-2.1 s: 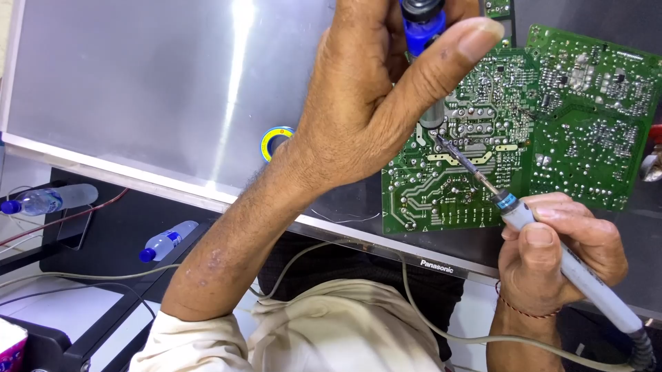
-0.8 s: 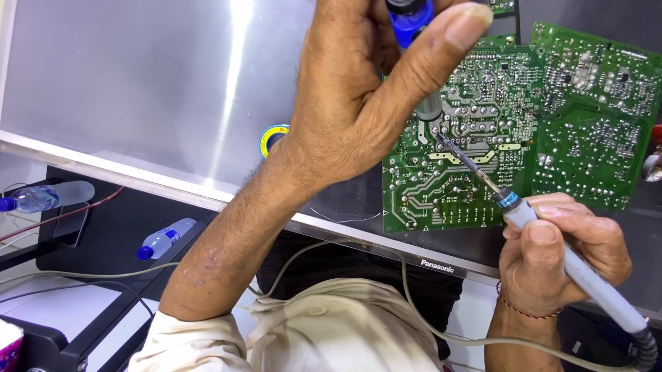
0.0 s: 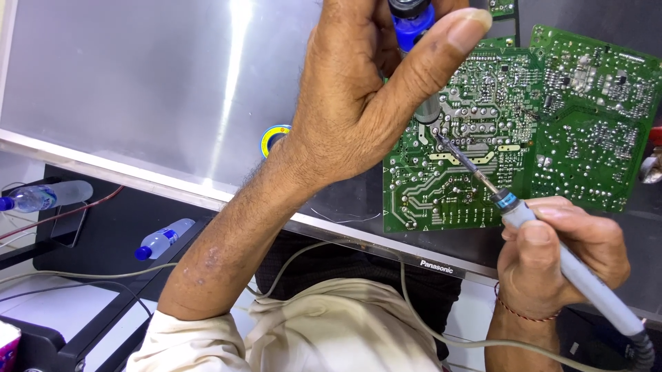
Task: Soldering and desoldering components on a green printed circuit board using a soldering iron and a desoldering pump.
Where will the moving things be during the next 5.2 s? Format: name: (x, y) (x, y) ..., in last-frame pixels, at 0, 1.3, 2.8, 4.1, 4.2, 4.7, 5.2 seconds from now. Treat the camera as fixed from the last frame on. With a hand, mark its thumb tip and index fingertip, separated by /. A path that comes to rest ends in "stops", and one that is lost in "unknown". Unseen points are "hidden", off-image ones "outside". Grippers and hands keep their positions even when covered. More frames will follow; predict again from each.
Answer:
grey soldering iron: (533, 232) (534, 232) (533, 233) (534, 232) (535, 232) (511, 243) (495, 247)
blue and silver desoldering pump: (416, 46) (424, 58) (395, 61) (387, 62) (390, 61) (386, 60) (350, 41)
left hand: (466, 24)/outside (483, 45)/(446, 11) (440, 36)/(408, 18) (434, 39)/(403, 26) (434, 39)/(403, 26) (433, 37)/(400, 21) outside/(371, 23)
right hand: (535, 222)/(548, 221) (546, 219)/(556, 222) (544, 220)/(559, 227) (546, 219)/(556, 222) (543, 220)/(556, 224) (508, 240)/(536, 237) (483, 253)/(511, 247)

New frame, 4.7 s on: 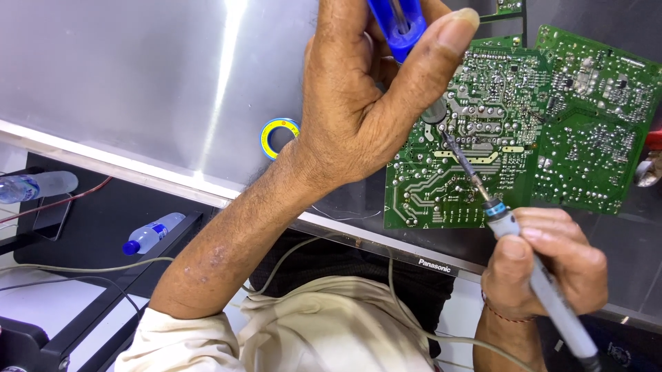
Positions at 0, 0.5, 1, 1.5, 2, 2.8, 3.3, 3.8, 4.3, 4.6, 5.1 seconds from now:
grey soldering iron: (513, 244) (498, 248) (503, 247) (508, 248) (507, 246) (512, 246) (517, 246) (515, 245) (512, 246) (510, 246) (483, 259)
blue and silver desoldering pump: (408, 52) (373, 29) (387, 34) (299, 40) (424, 20) (427, 51) (431, 62) (363, 4) (364, 51) (377, 68) (382, 70)
left hand: (461, 29)/(424, 10) outside/(396, 11) outside/(414, 35) outside/(295, 17) outside (482, 51)/outside (481, 59)/outside outside (424, 24)/(379, 16) (424, 57)/(394, 11) (422, 59)/(400, 38)
right hand: (511, 241)/(538, 239) (486, 254)/(514, 249) (497, 247)/(523, 246) (501, 248)/(524, 242) (503, 248)/(525, 243) (511, 245)/(533, 242) (516, 243)/(538, 240) (515, 243)/(535, 239) (511, 243)/(536, 240) (510, 243)/(530, 239) (474, 255)/(496, 259)

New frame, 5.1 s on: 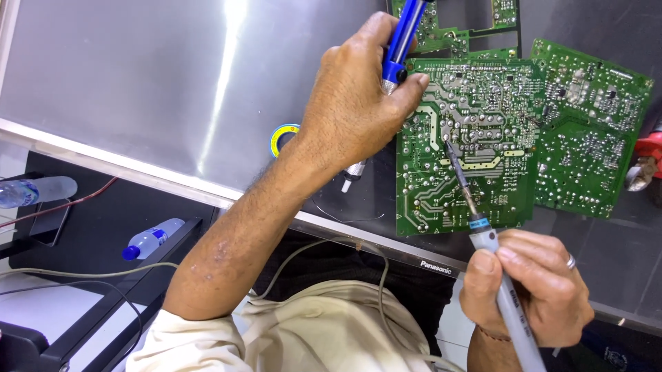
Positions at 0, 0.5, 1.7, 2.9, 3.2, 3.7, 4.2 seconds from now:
grey soldering iron: (492, 260) (463, 269) (453, 261) (500, 259) (524, 250) stops
left hand: (427, 76)/(406, 58) (425, 76)/(394, 61) (422, 76)/(393, 59) (425, 74)/(400, 61) (426, 76)/(395, 63) (424, 78)/(393, 61) (423, 78)/(389, 62)
right hand: (484, 257)/(505, 260) (452, 262)/(472, 270) (448, 253)/(462, 263) (499, 251)/(517, 262) (535, 237)/(543, 252) stops

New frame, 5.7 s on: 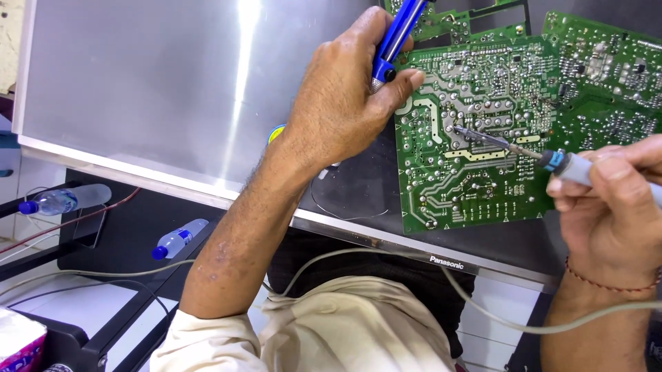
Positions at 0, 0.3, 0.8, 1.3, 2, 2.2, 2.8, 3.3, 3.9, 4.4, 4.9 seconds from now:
grey soldering iron: (594, 175) (594, 169) (593, 169) (594, 173) (592, 171) (592, 171) (593, 173) (601, 167) (604, 153) stops
right hand: (603, 162)/(606, 164) (606, 155)/(606, 159) (606, 155)/(609, 163) (605, 160)/(609, 165) (603, 155)/(605, 167) (603, 156)/(603, 166) (601, 159)/(605, 168) (612, 157)/(623, 152) (609, 139)/(613, 136) (613, 137)/(622, 130) (616, 140)/(624, 135)

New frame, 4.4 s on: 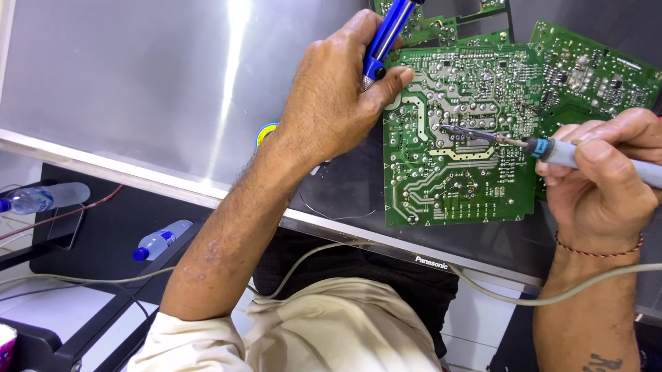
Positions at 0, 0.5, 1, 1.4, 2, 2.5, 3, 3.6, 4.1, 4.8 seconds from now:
grey soldering iron: (577, 157) (581, 158) (580, 158) (571, 194) (569, 194) (571, 192) (547, 220) (539, 227) (528, 234) (544, 222)
left hand: (415, 69)/(380, 59) (415, 65)/(384, 53) (410, 70)/(397, 34) (407, 70)/(387, 47) (412, 70)/(387, 48) (410, 71)/(388, 45) (412, 71)/(383, 55) (413, 73)/(391, 46) (413, 73)/(390, 47) (412, 72)/(384, 55)
right hand: (587, 145)/(596, 140) (590, 148)/(598, 144) (588, 145)/(592, 146) (580, 185)/(597, 185) (575, 187)/(590, 185) (578, 184)/(595, 181) (545, 206)/(567, 205) (539, 215)/(569, 220) (527, 226)/(553, 232) (549, 210)/(567, 218)

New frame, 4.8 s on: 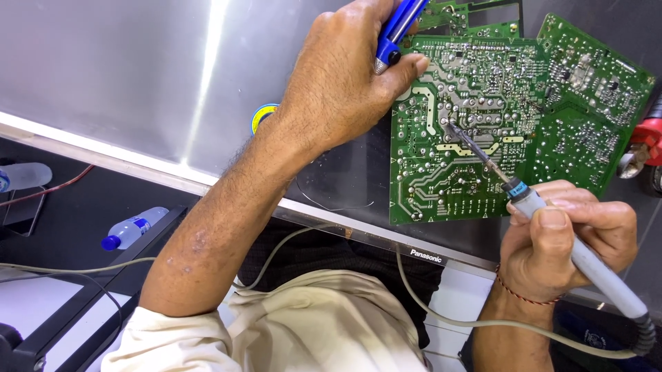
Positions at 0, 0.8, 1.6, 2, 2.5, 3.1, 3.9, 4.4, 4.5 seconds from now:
left hand: (424, 59)/(396, 39) (424, 60)/(403, 31) (424, 60)/(403, 32) (424, 60)/(405, 29) (423, 61)/(404, 26) (425, 60)/(404, 28) (423, 61)/(407, 23) (426, 60)/(409, 23) (428, 58)/(391, 39)

